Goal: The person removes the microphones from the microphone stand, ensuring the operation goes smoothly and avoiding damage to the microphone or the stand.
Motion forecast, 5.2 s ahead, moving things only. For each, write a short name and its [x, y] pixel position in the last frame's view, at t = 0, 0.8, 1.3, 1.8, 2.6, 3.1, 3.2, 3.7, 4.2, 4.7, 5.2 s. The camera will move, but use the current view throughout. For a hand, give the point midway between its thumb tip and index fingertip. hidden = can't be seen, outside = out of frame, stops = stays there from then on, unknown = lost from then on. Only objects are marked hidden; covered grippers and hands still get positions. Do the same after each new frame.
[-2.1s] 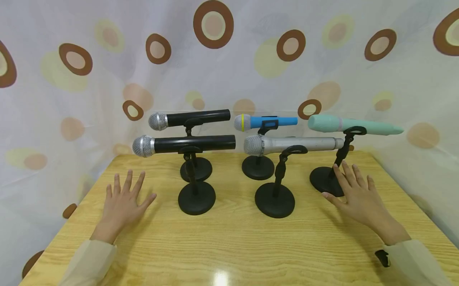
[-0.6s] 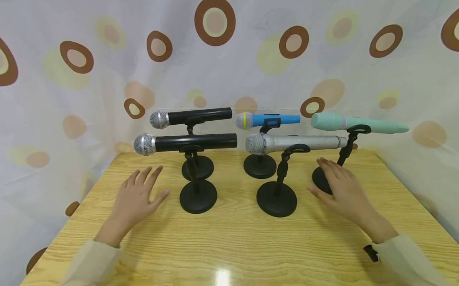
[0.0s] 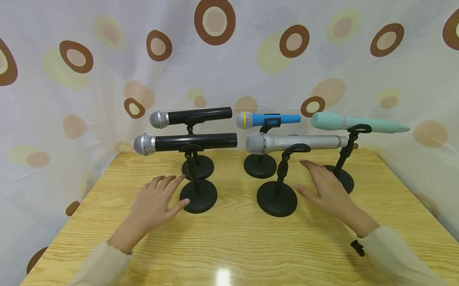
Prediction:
left hand: [194, 187] [222, 190] [235, 180] [251, 164] [277, 147] [279, 148] [278, 148] [276, 146] [271, 147] [269, 146] [267, 146]
right hand: [300, 172] [286, 171] [282, 171] stops

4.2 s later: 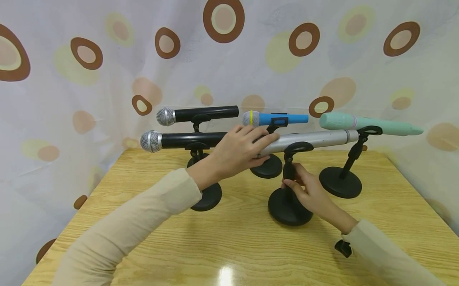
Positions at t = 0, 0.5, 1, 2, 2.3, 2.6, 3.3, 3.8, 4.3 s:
silver microphone: [301, 141] [298, 139] [297, 138] [293, 139] [292, 139] [290, 139] [282, 139] [274, 131] [266, 133]
black microphone stand with rounded clip: [289, 180] [289, 179] [291, 178] [292, 178] [292, 178] [292, 177] [293, 176] [297, 173] [301, 168]
left hand: [278, 147] [275, 146] [273, 146] [270, 144] [269, 144] [268, 143] [263, 141] [255, 132] [247, 137]
right hand: [287, 174] [286, 174] [287, 173] [287, 173] [287, 173] [286, 172] [287, 172] [292, 171] [299, 165]

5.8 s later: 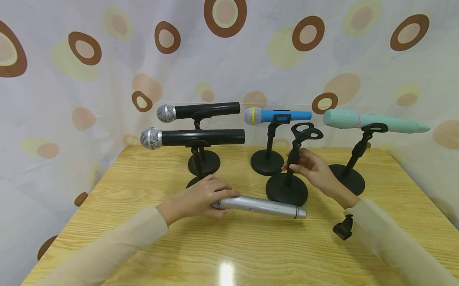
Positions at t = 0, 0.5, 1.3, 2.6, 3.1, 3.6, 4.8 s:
silver microphone: [252, 205] [252, 213] [254, 216] stops
left hand: [239, 200] [241, 207] [241, 211] [242, 211] [245, 204] [258, 193] [268, 121]
right hand: [291, 160] [289, 164] [288, 165] [301, 157] [310, 155] [303, 149] [286, 141]

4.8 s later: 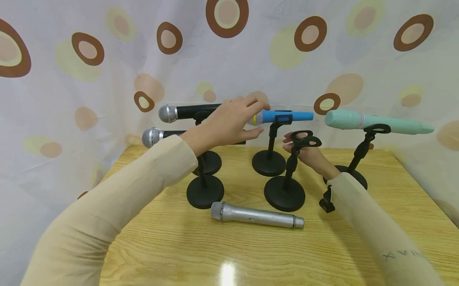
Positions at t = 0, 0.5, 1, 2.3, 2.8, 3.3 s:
blue microphone with yellow ring: [280, 116] [280, 116] [280, 116] [279, 119] [282, 114] [289, 109]
left hand: [270, 122] [265, 114] [262, 116] [262, 119] [266, 117] [271, 114]

